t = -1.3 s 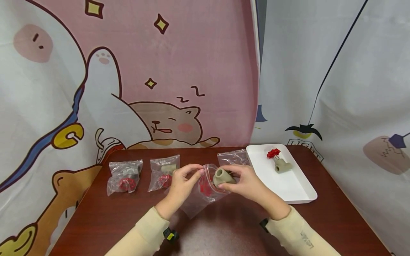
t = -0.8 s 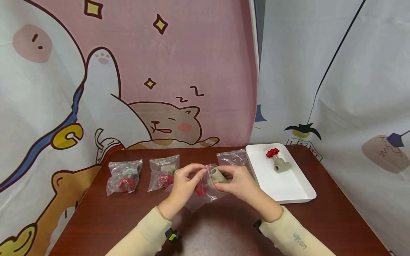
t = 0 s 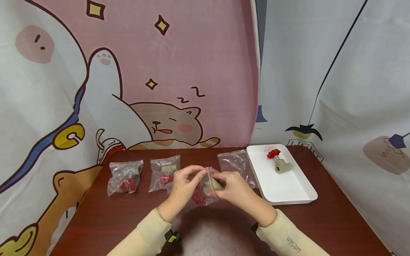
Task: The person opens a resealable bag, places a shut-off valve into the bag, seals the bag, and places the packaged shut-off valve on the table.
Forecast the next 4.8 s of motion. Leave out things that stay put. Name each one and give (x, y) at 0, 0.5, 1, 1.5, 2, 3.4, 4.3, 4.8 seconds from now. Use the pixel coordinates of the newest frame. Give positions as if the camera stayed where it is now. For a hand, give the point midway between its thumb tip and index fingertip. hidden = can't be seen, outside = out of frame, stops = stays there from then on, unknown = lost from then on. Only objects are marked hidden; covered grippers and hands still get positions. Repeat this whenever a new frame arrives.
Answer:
clear resealable plastic bag: (199, 190) (201, 189) (200, 187) (203, 187) (205, 188) (207, 190) stops
right hand: (212, 187) (215, 188) (218, 191) (225, 190) (227, 188) (228, 187) (223, 178) (216, 177)

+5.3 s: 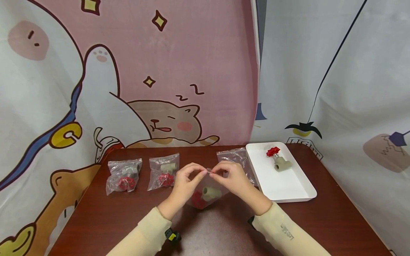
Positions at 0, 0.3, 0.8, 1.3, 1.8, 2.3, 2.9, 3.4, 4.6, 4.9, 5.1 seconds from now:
right hand: (215, 175) (215, 176) (219, 178) (221, 180) (223, 180) (226, 181) (230, 183) (232, 184) (239, 187) stops

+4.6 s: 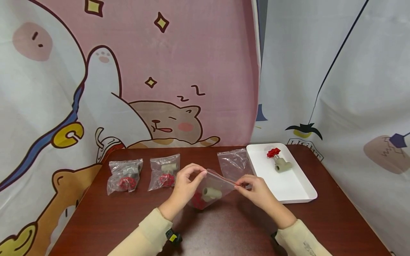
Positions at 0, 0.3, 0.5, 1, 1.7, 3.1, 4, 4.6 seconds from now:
beige shut-off valve with red handwheel: (206, 196) (206, 196) (206, 196) (206, 196) (208, 196) (210, 180) (211, 174) (209, 173)
clear resealable plastic bag: (209, 190) (209, 190) (209, 190) (210, 190) (211, 189) (206, 173) (205, 169) (203, 170)
left hand: (211, 173) (211, 172) (210, 172) (210, 176) (210, 187) (201, 165) (201, 163) (198, 160)
right hand: (240, 188) (239, 188) (239, 188) (239, 187) (241, 187) (315, 182) (319, 185) (319, 185)

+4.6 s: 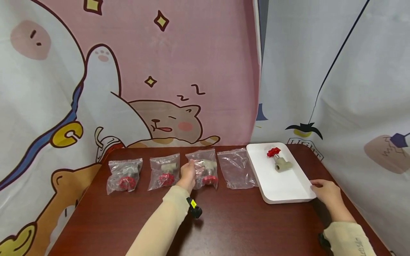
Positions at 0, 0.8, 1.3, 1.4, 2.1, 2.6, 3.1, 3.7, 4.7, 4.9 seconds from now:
clear resealable plastic bag: (237, 169) (237, 169) (237, 169) (237, 169) (237, 169) (237, 169) (237, 170) (241, 177) (232, 170) (228, 170)
left hand: (198, 160) (196, 163) (203, 155) (209, 154) (241, 170) (236, 172) (235, 172) (234, 171) (228, 158) (225, 158)

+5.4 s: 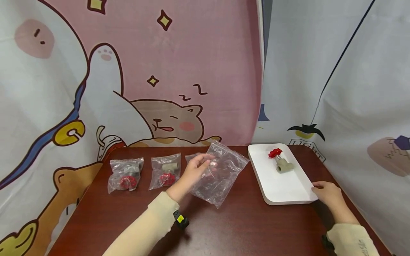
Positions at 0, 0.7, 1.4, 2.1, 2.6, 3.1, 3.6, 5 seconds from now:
clear resealable plastic bag: (219, 174) (206, 178) (202, 184) (201, 184) (202, 184) (196, 187) (196, 188) (201, 191)
left hand: (217, 160) (207, 164) (204, 172) (205, 174) (203, 167) (217, 181) (216, 183) (207, 167)
right hand: (321, 187) (287, 172) (235, 180) (228, 184) (226, 185) (222, 186) (221, 185) (226, 184)

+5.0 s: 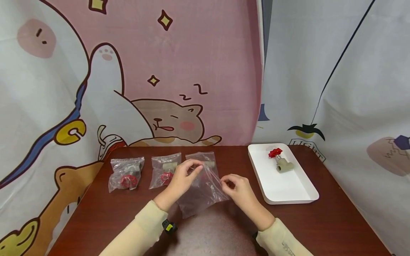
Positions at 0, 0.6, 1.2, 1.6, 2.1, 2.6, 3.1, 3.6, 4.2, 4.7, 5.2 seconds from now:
left hand: (208, 167) (208, 167) (214, 170) (218, 175) (210, 169) (208, 169) (205, 170) stops
right hand: (226, 183) (224, 182) (220, 179) (215, 186) (223, 177) (246, 160) (268, 152) (283, 155) (287, 160) (286, 164) unknown

